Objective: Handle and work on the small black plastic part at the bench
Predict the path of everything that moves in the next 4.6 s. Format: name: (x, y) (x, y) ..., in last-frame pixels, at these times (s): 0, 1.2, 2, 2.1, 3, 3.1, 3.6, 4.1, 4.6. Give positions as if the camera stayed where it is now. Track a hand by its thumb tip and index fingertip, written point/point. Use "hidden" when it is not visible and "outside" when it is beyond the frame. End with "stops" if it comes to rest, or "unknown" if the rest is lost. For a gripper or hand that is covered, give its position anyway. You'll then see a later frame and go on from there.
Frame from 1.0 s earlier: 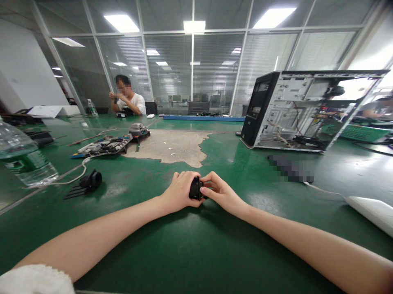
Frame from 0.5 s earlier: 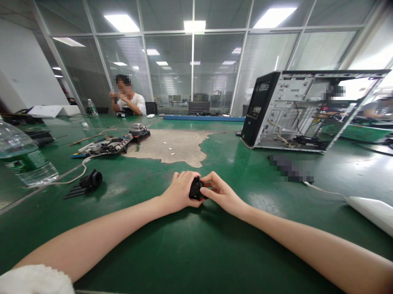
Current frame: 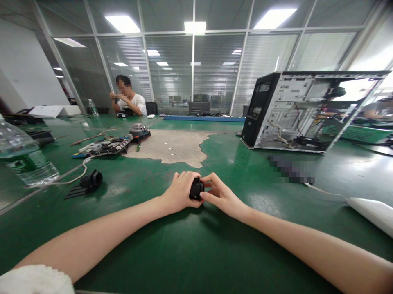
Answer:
right hand: (202, 194)/(202, 185) (203, 190)/(206, 184) (202, 186)/(204, 180) (203, 186)/(204, 182) (206, 188)/(208, 183) (205, 187)/(207, 183) (205, 189)/(208, 184) (205, 192)/(206, 185) (204, 193)/(207, 185)

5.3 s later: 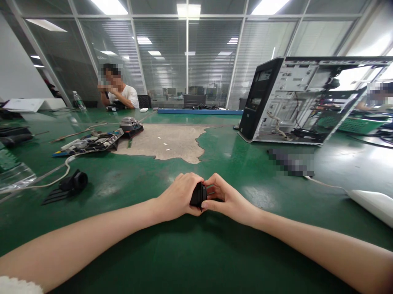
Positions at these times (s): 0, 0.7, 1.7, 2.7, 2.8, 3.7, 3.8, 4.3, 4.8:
small black plastic part: (198, 195) (196, 183) stops
left hand: (200, 207)/(203, 185) (201, 192)/(200, 173) stops
right hand: (202, 207)/(206, 191) (200, 184)/(200, 175) (201, 185)/(202, 178) (201, 186)/(203, 180) (200, 186)/(203, 178) (201, 187)/(203, 179) (201, 185)/(202, 177) stops

